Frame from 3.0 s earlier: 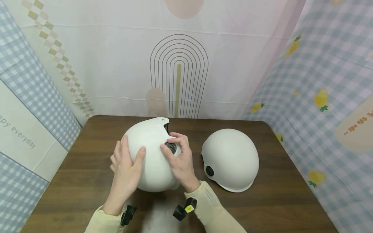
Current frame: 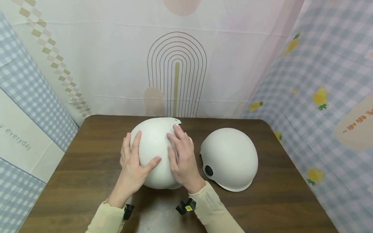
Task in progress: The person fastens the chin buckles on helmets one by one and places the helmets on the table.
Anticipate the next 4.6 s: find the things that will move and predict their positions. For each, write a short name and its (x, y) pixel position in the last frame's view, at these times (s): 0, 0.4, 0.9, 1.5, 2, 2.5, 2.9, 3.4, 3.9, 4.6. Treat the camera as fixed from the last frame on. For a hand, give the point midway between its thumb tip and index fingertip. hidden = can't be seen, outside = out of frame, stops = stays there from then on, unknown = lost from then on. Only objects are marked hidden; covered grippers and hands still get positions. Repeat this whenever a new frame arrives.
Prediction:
left hand: (151, 145) (149, 145) (145, 145) (141, 145) (143, 145) (146, 147) stops

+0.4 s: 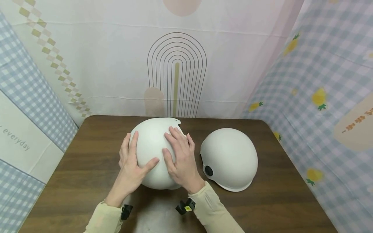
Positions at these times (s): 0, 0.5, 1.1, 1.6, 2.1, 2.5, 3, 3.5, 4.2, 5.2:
white helmet: (158, 153) (159, 153) (156, 153) (158, 153) (161, 155) (159, 156) (160, 157) (159, 158) (158, 159) (159, 161)
left hand: (149, 145) (145, 145) (141, 146) (143, 145) (146, 147) stops
right hand: (166, 142) (166, 141) (164, 141) (167, 141) (169, 143) (170, 144) (172, 144) stops

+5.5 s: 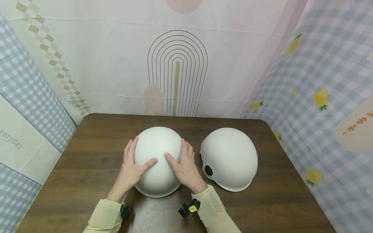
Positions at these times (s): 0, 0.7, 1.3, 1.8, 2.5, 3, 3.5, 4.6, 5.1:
right hand: (176, 145) (176, 146) (176, 146) (177, 146) (176, 146) (176, 146) (176, 145) (225, 139) (243, 140)

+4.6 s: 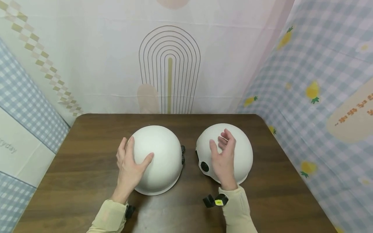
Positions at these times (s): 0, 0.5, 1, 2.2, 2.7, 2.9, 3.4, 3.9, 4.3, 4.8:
white helmet: (224, 155) (224, 155) (224, 155) (226, 154) (226, 154) (226, 155) (230, 156) (233, 155) (234, 155) (238, 156)
left hand: (144, 145) (155, 145) (199, 148) (222, 143) (222, 144) unknown
right hand: (219, 135) (237, 135) (250, 141) (255, 147) (250, 147) (250, 148) (254, 147) (257, 146) stops

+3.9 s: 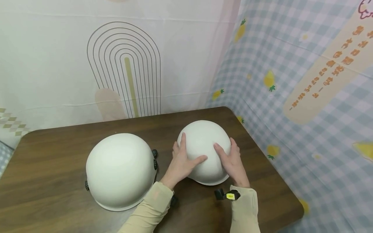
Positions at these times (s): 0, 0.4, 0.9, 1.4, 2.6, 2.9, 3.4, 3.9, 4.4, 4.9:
white helmet: (204, 152) (204, 152) (208, 152) (211, 152) (212, 152) (213, 151) (214, 151) (215, 152) (217, 152) (218, 150)
left hand: (196, 144) (195, 144) (197, 144) (197, 145) (197, 147) (197, 148) (197, 147) (197, 148) (197, 148) (196, 152)

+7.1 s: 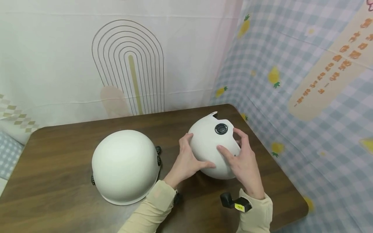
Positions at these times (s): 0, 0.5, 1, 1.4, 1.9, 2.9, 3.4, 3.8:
white helmet: (215, 146) (213, 146) (211, 148) (212, 148) (209, 149) stops
left hand: (204, 147) (201, 145) (196, 147) (194, 149) (187, 141) (183, 140) (187, 136) (191, 138)
right hand: (227, 137) (223, 139) (231, 147) (232, 146) (232, 147) (232, 147) (242, 138) (233, 136)

